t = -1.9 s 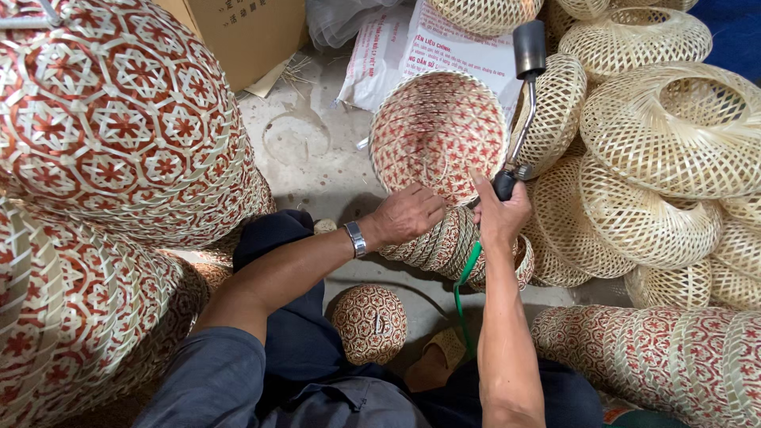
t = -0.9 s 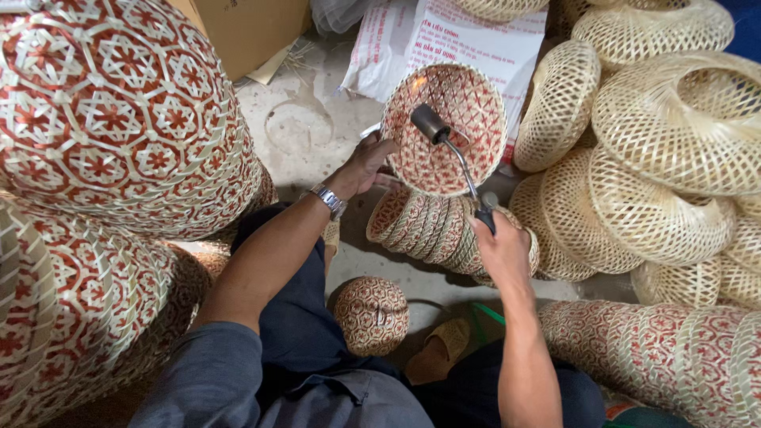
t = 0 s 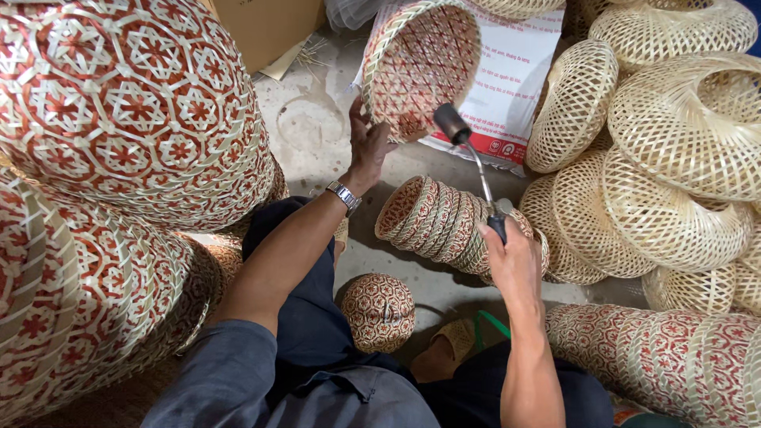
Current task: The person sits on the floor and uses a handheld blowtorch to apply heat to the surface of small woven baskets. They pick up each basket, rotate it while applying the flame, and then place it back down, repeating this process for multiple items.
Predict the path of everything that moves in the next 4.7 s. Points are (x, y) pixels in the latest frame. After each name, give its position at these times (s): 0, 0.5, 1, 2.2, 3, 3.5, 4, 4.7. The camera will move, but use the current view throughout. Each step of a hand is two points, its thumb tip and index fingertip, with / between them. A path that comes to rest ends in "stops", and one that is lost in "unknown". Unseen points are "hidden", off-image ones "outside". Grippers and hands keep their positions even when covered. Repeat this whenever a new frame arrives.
gas blowtorch with green hose: (480, 176) (471, 181) (490, 198) (525, 184) (518, 188) (536, 238) (552, 221) (548, 229)
small red-patterned woven basket: (421, 71) (422, 75) (421, 77) (440, 135) (438, 157) (402, 135) (409, 163) (399, 143)
left hand: (388, 123)/(363, 96) (388, 128)/(364, 99) (388, 125)/(367, 101) (400, 131)/(397, 124) (396, 128)/(383, 131) (350, 98)/(364, 79) (384, 117)/(392, 119) (375, 94)/(376, 80)
right hand: (481, 223)/(493, 227) (474, 228)/(485, 228) (497, 251)/(500, 251) (522, 235)/(527, 239) (521, 242)/(531, 243) (554, 287)/(544, 291) (569, 270)/(557, 261) (562, 286)/(552, 288)

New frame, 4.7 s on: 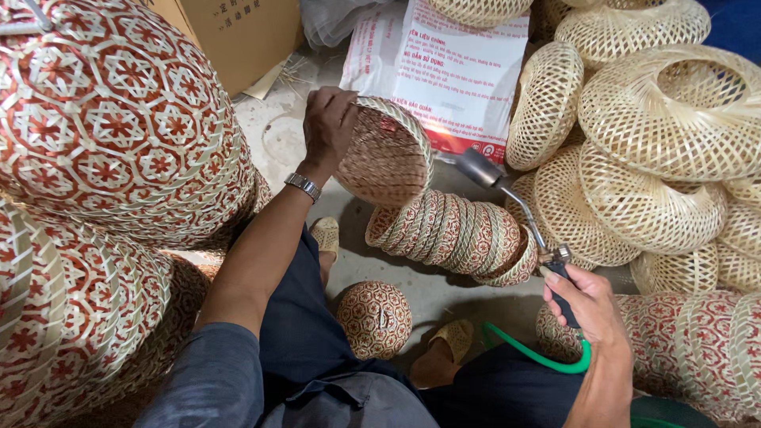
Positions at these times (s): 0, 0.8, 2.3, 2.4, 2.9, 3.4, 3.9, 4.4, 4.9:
gas blowtorch with green hose: (531, 224) (521, 224) (527, 188) (528, 192) (544, 186) (534, 195) (531, 190) (543, 203) (607, 233)
small red-patterned woven basket: (382, 152) (394, 152) outside outside outside outside outside outside hidden
left hand: (355, 107)/(354, 95) (342, 129)/(341, 103) outside outside outside outside outside (688, 409)/(739, 389) (398, 255)/(389, 241)
right hand: (550, 277)/(541, 281) (530, 270)/(527, 279) (518, 256)/(518, 251) (517, 259)/(518, 254) (518, 258)/(522, 258) (520, 261)/(521, 264) (520, 261)/(518, 262) (535, 266)/(532, 267) (575, 273)/(568, 279)

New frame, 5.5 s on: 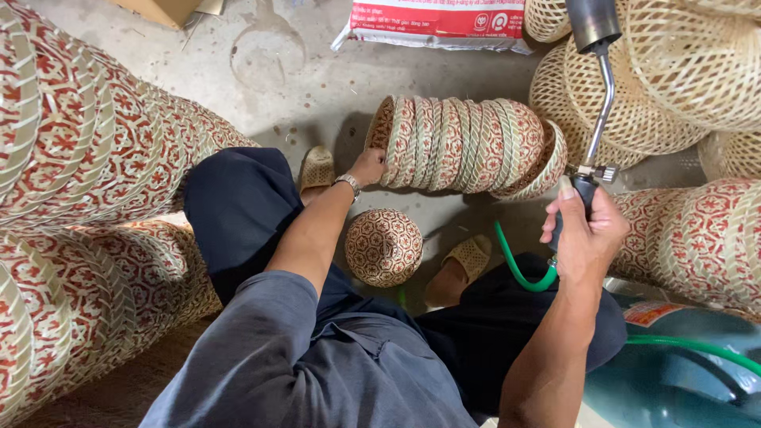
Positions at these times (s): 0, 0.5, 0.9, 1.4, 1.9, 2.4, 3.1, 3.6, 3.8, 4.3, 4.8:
gas blowtorch with green hose: (603, 119) (566, 113) (527, 115) (460, 106) (477, 129) (481, 132) (476, 121) (466, 120) (452, 132) (431, 140) (447, 130)
small red-patterned woven basket: (383, 140) (367, 144) (359, 154) (368, 174) (335, 113) (301, 21) (297, 27) (302, 6) (305, 5) outside (292, 4)
short stack of nested red-patterned baskets: (414, 143) (399, 142) (388, 142) (399, 154) (378, 172) stops
left hand: (393, 167)/(389, 162) (399, 162)/(386, 159) (397, 131)/(375, 135) (416, 145)/(401, 165) (381, 148)/(364, 157) outside outside outside outside (222, 7)/outside outside/(262, 18)
right hand: (566, 186)/(559, 195) (540, 180)/(537, 187) (512, 182)/(514, 191) (425, 161)/(455, 160) (454, 176)/(472, 176) (497, 201)/(495, 203) (500, 183)/(502, 200) (488, 187)/(486, 193) (475, 193)/(471, 193) (447, 198)/(446, 203) (465, 193)/(465, 201)

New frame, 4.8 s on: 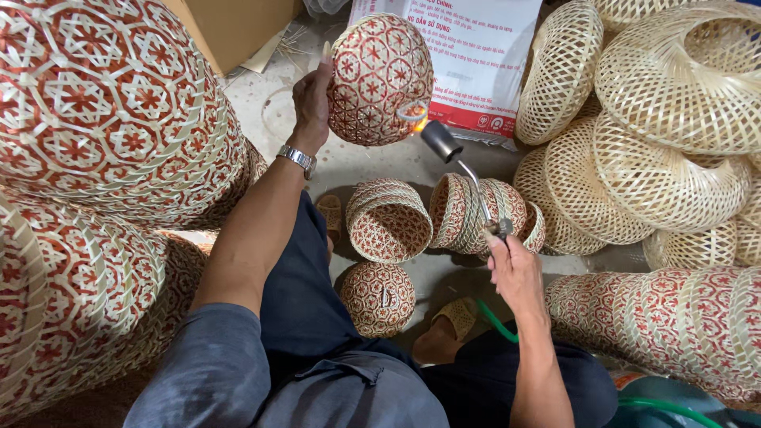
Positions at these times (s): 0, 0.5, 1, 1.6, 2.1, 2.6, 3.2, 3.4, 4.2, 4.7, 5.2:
gas blowtorch with green hose: (478, 193) (475, 197) (497, 166) (468, 181) (447, 192) (485, 200) (498, 202) (512, 201) (522, 180) (473, 135) (503, 171)
small red-patterned woven basket: (377, 81) (385, 91) (385, 109) (389, 112) (364, 102) (380, 92) (384, 94) (388, 115) (407, 97) (425, 126) (413, 114)
left hand: (323, 65)/(337, 83) (355, 77)/(350, 98) (375, 99)/(358, 106) (362, 98)/(371, 96) (325, 87)/(335, 85) (322, 74)/(337, 74) (319, 76)/(336, 71) (338, 75)/(350, 81) (401, 157)/(395, 164) (411, 185)/(402, 190) (411, 176)/(399, 181)
right hand: (490, 241)/(484, 249) (488, 240)/(481, 240) (509, 210)/(503, 223) (486, 221)/(482, 227) (463, 236)/(460, 243) (498, 236)/(495, 258) (515, 242)/(509, 261) (530, 238)/(523, 256) (533, 221)/(529, 237) (494, 179)/(487, 178) (516, 211)/(515, 230)

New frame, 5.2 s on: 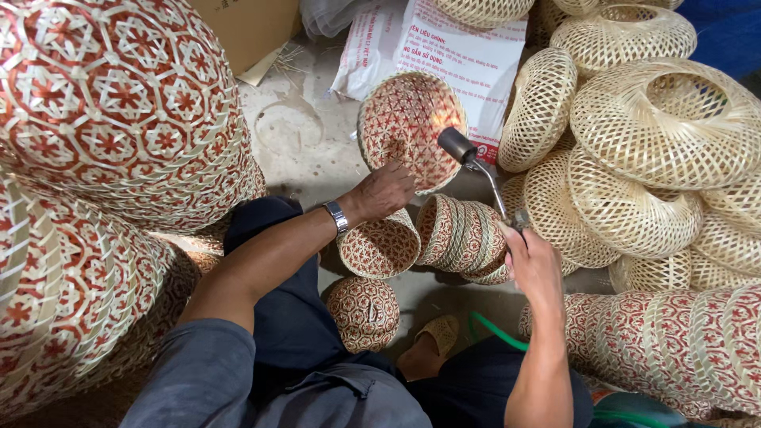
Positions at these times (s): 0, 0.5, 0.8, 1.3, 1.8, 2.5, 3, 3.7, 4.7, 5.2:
gas blowtorch with green hose: (495, 190) (532, 155) (532, 161) (525, 175) (453, 213) (471, 204) (463, 206) (493, 199) (505, 217) (480, 211)
small red-patterned woven basket: (411, 133) (438, 166) (441, 210) (438, 208) (430, 143) (414, 106) (401, 90) (403, 104) (410, 123) (417, 156)
left hand: (407, 191)/(395, 195) (436, 237)/(439, 227) (435, 177)/(420, 130) (396, 184)/(393, 182) (384, 160)/(383, 154) (375, 146)/(366, 127) (367, 142)/(354, 118) (365, 143)/(354, 122) (364, 116)/(357, 116) (379, 131)/(371, 134)
right hand: (505, 227)/(504, 245) (479, 200)/(491, 216) (493, 214)/(506, 224) (510, 233)/(507, 227) (456, 253)/(467, 255) (469, 251)/(480, 254) (466, 256)/(472, 259) (492, 246)/(500, 244) (510, 268)/(509, 274) (490, 253)/(497, 259)

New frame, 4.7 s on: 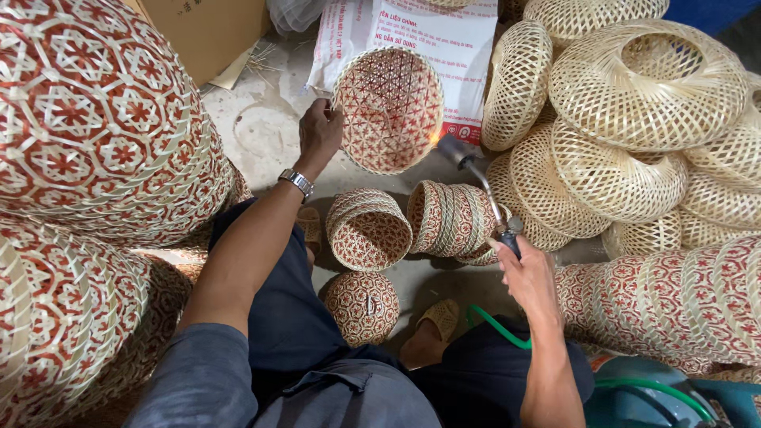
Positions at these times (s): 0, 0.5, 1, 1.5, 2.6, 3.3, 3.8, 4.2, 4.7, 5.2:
gas blowtorch with green hose: (490, 196) (465, 193) (507, 182) (553, 201) (466, 209) (493, 190) (509, 189) (515, 187) (505, 187) (509, 189)
small red-patterned woven basket: (388, 111) (397, 143) (397, 159) (409, 198) (369, 75) (379, 100) (375, 108) (368, 126) (367, 130) (355, 112)
left hand: (339, 108)/(333, 109) (356, 121)/(349, 126) (357, 140)/(361, 108) (369, 211)/(374, 198) (310, 79)/(333, 69) (327, 89)/(334, 108) (307, 77)/(324, 84) (321, 81)/(311, 103) (359, 95)/(341, 102) (365, 96)/(346, 101)
right hand: (499, 246)/(499, 252) (478, 234)/(486, 239) (502, 231)/(503, 242) (540, 247)/(536, 255) (485, 257)/(483, 268) (499, 241)/(492, 247) (517, 235)/(512, 245) (525, 231)/(521, 245) (519, 234)/(521, 252) (519, 237)/(517, 252)

